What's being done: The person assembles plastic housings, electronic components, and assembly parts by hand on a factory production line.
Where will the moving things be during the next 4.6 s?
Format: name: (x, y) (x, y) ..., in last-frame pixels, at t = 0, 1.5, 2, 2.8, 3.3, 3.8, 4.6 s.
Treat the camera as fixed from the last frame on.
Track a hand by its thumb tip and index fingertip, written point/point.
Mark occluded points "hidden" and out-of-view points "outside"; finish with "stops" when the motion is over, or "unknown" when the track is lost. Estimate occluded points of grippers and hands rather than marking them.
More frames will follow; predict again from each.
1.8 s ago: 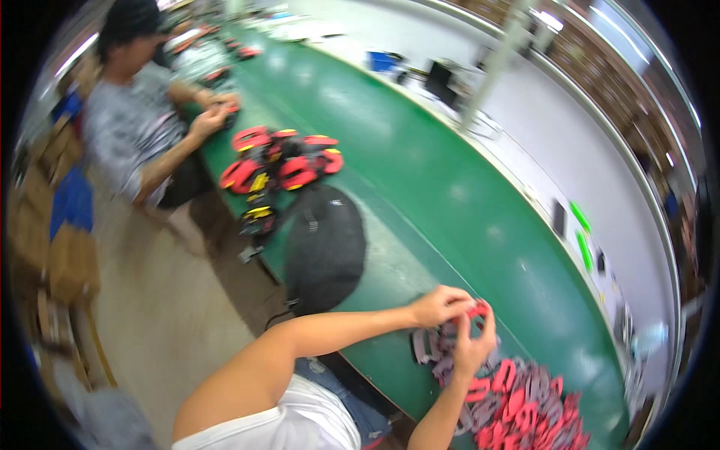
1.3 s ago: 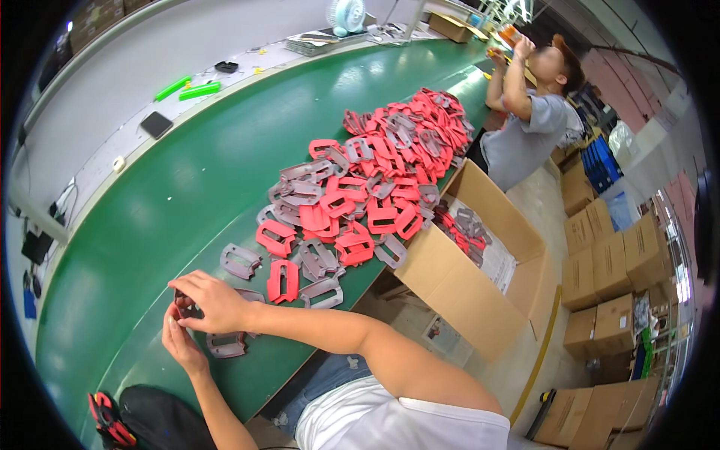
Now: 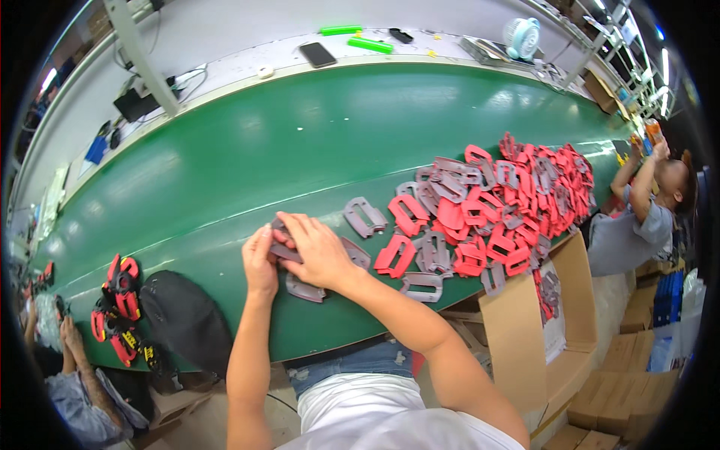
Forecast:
red and gray plastic housing shell: (283, 241) (296, 242) (294, 243) (292, 245) (292, 243) (300, 245) (308, 236)
left hand: (269, 228)/(282, 238) (271, 228)/(293, 248) (271, 228)/(292, 249) (271, 231)/(290, 251) (269, 228)/(289, 253) (286, 226)/(302, 251) (291, 222)/(315, 238)
right hand: (287, 260)/(287, 215) (289, 248)/(294, 223) (290, 249)/(291, 224) (290, 250)/(290, 224) (291, 252)/(288, 220) (302, 253)/(299, 224) (300, 243)/(300, 214)

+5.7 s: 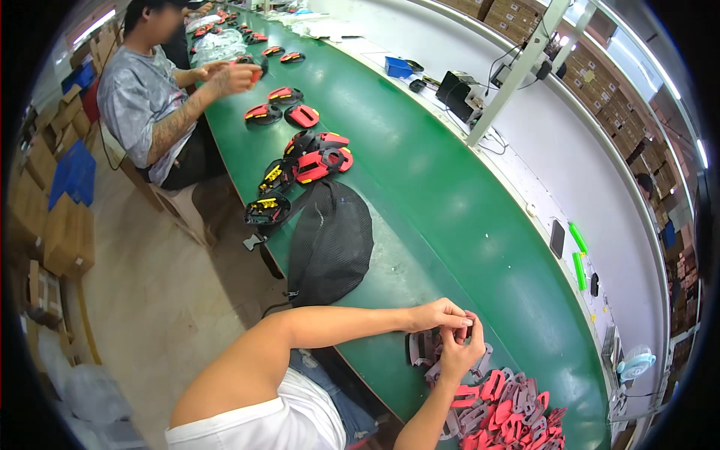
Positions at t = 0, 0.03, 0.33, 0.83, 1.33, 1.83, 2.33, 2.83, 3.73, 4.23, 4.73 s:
red and gray plastic housing shell: (466, 328) (465, 330) (463, 328) (467, 329) (445, 329) stops
red and black assembled unit: (313, 166) (313, 166) (313, 166) (313, 166) (313, 166) (313, 166) (313, 166) (313, 166) (333, 149) (343, 141) (454, 225)
red and black assembled unit: (277, 177) (277, 177) (277, 177) (277, 177) (277, 177) (277, 177) (261, 137) (255, 141) stops
red and black assembled unit: (267, 210) (267, 210) (267, 210) (267, 210) (267, 210) (277, 191) (269, 164) stops
left hand: (468, 324)/(464, 338) (467, 325)/(463, 338) (468, 328)/(464, 337) (470, 328)/(467, 335) (331, 260)/(332, 230) (292, 201)/(284, 170) (288, 152)/(265, 136) (331, 159)/(319, 128) (328, 167)/(316, 141) (349, 160)/(348, 139) (461, 234)/(465, 208)
right hand: (452, 325)/(469, 316) (452, 325)/(468, 316) (453, 323)/(469, 315) (454, 323)/(473, 310) (440, 324)/(449, 312) stops

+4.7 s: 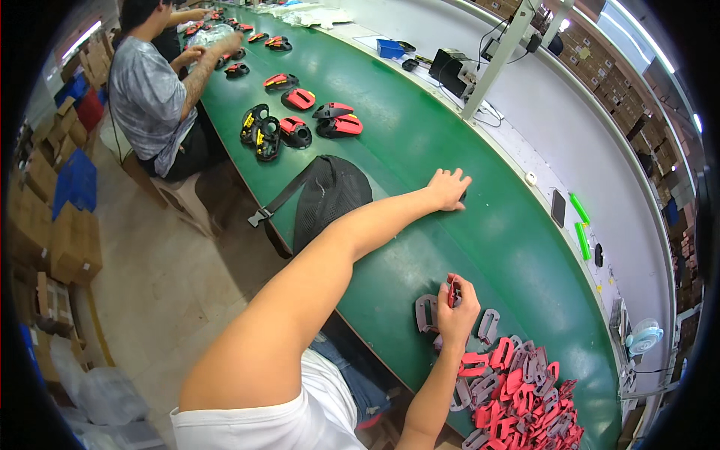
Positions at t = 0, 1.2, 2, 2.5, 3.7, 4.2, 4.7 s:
red and gray plastic housing shell: (452, 292) (453, 299) (449, 305) (448, 308) (437, 298) stops
red and black assembled unit: (459, 195) (411, 150) stops
red and black assembled unit: (333, 111) (389, 114) (353, 105) stops
red and black assembled unit: (298, 99) (298, 99) (331, 94) (331, 84) stops
red and black assembled unit: (295, 132) (295, 132) (295, 132) (295, 132) (317, 131) (319, 129) (329, 119)
red and black assembled unit: (253, 124) (253, 124) (253, 124) (253, 124) (253, 124) (281, 114) (300, 112)
red and black assembled unit: (268, 138) (268, 138) (268, 138) (268, 138) (268, 138) (280, 134) (290, 144)
left hand: (467, 205)/(469, 180) (388, 124)/(383, 107) (326, 99)/(313, 90) (321, 91)/(315, 88) (331, 130)/(290, 118) (346, 128)/(305, 118) (341, 136)/(316, 121)
right hand: (451, 289)/(458, 280) (448, 292)/(457, 283) (444, 297)/(450, 288) (442, 300)/(449, 289) (431, 295)/(439, 283) stops

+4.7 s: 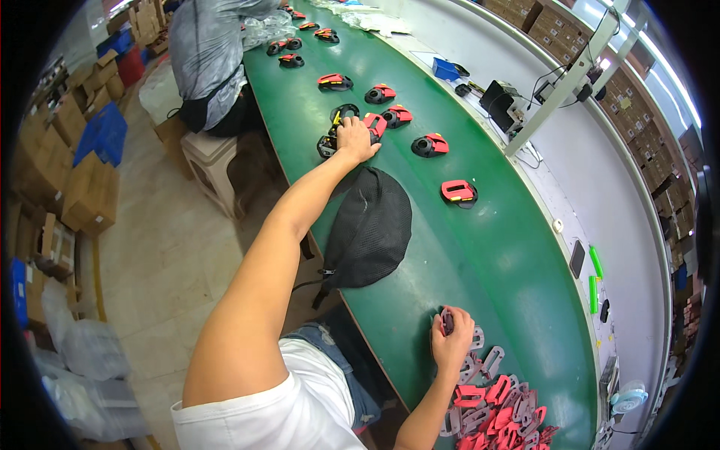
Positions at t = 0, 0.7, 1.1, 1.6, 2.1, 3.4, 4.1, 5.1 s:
red and black assembled unit: (372, 128) (454, 120) (525, 189) (521, 187) (522, 243) (502, 245) (521, 274) (525, 276)
red and black assembled unit: (344, 116) (416, 100) (498, 162) (500, 169) (501, 217) (493, 215) (508, 232) (499, 227)
red and black assembled unit: (330, 146) (412, 163) (466, 227) (479, 224) (528, 294) (548, 321) (537, 312) (537, 312)
left hand: (380, 147)/(357, 127) (453, 148)/(435, 115) (518, 214)/(508, 178) (519, 216)/(502, 181) (512, 263)/(509, 233) (491, 226)/(482, 199) (498, 246)/(495, 219) (457, 189)/(447, 164)
right hand: (440, 318)/(450, 309) (434, 322)/(449, 310) (457, 286)/(479, 272) (477, 218)/(481, 225) (540, 305)/(534, 293) (532, 321)/(550, 314) (507, 281)/(526, 265) (397, 345)/(417, 329)

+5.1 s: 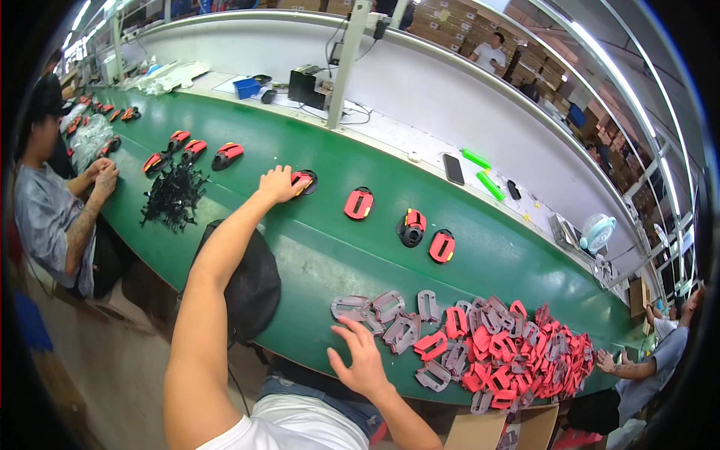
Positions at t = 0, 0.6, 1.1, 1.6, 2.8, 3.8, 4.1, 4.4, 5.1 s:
red and gray plastic housing shell: (351, 307) (351, 307) (351, 311) (366, 282) (363, 244) (356, 259) (363, 259) (363, 259) (356, 261)
left hand: (309, 187)/(290, 171) (240, 199)/(237, 196) (398, 276)/(393, 263) (380, 239)/(380, 239) (350, 235)/(357, 230) (355, 249)/(356, 243) stops
right hand: (335, 351)/(340, 329) (336, 348)/(335, 339) (357, 326)/(357, 306) (370, 288)/(373, 277) (376, 267)/(384, 251) (363, 269)/(372, 258) (370, 267)/(379, 258) (370, 266)/(379, 259) (362, 271)/(373, 265)

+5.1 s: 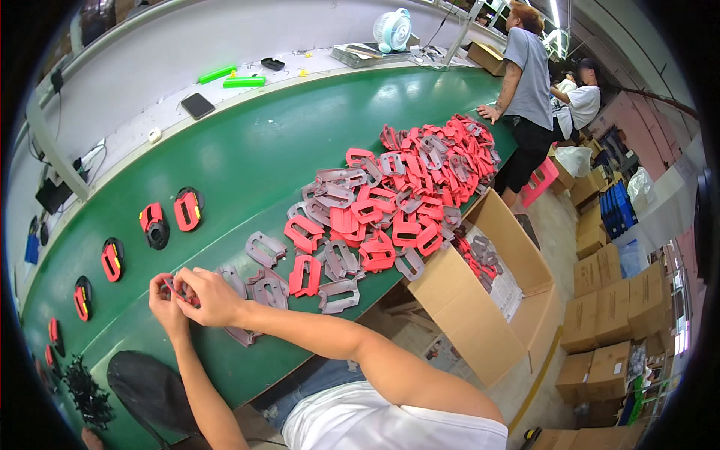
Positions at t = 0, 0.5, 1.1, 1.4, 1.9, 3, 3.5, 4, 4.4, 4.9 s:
red and gray plastic housing shell: (180, 291) (181, 291) (182, 290) (179, 287) (177, 276) (174, 285) (171, 284) (173, 284) (169, 283) (175, 280)
right hand: (184, 301)/(183, 286) (184, 301)/(184, 288) (183, 300)/(183, 286) (187, 294)/(183, 277) (189, 290)/(184, 272) (185, 295)/(183, 283) (186, 296)/(185, 283) (186, 294)/(183, 281) (186, 293)/(181, 277) (188, 291)/(185, 272)

